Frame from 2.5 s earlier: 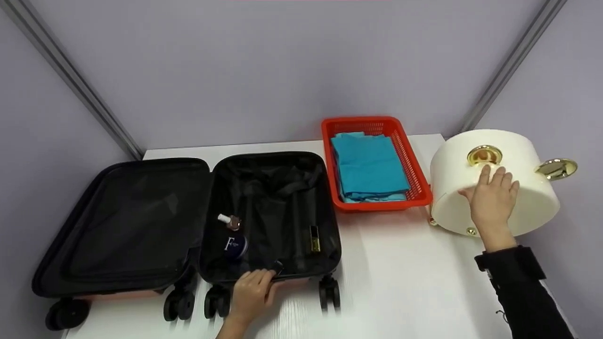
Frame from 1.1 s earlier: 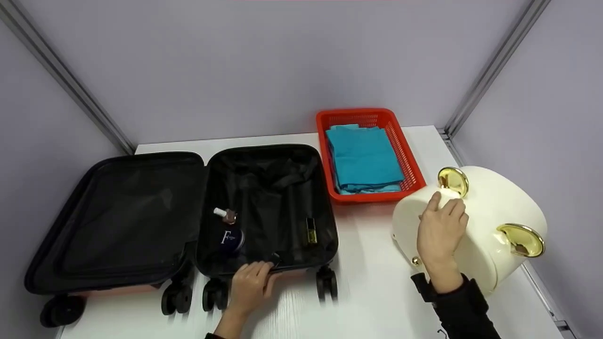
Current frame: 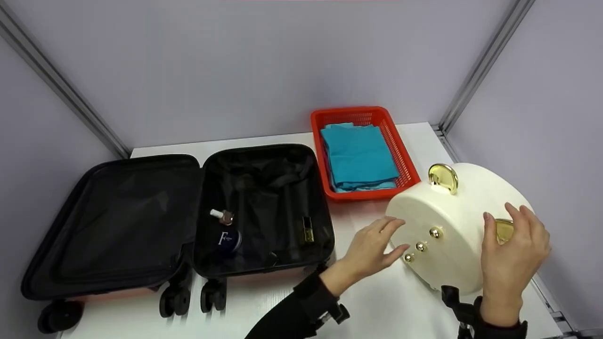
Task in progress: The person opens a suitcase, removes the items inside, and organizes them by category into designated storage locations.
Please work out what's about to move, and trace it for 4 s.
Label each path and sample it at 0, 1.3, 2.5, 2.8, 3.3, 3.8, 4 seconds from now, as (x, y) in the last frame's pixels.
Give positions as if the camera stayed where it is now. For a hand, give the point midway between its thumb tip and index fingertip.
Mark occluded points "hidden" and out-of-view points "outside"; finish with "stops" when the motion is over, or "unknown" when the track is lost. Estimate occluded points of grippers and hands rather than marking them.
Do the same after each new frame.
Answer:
left hand: (404, 234) (420, 250) (351, 214) (318, 216) (306, 228) (303, 232) (306, 225)
right hand: (496, 211) (515, 219) stops

